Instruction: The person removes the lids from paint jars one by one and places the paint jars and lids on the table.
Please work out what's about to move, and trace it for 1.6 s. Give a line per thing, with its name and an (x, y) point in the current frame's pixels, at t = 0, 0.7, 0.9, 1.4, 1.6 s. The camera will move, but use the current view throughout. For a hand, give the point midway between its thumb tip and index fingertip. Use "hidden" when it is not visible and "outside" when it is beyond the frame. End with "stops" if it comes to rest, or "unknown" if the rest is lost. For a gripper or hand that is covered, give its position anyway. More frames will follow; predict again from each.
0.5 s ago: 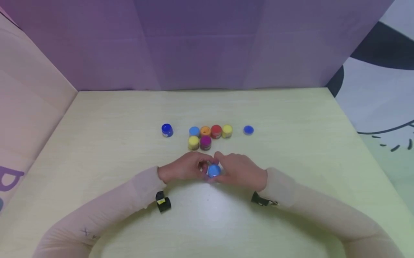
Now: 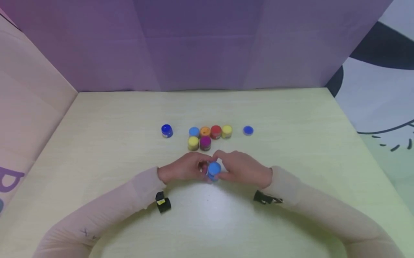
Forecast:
light blue paint jar: (213, 174) (213, 173) (211, 170) (202, 160) (197, 158)
light blue jar lid: (214, 168) (224, 158) (229, 154) (242, 145) (246, 141)
left hand: (216, 173) (215, 172) (212, 171) (203, 162) (200, 159)
right hand: (214, 169) (225, 159) (230, 155) (242, 147) (247, 142)

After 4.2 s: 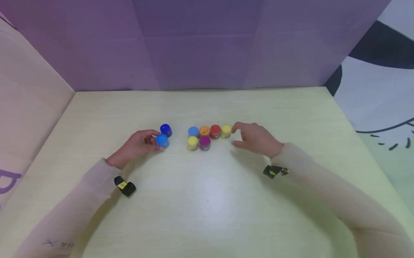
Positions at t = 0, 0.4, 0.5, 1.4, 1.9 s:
right hand: (233, 139) (217, 142) (213, 142) (207, 145) (207, 144)

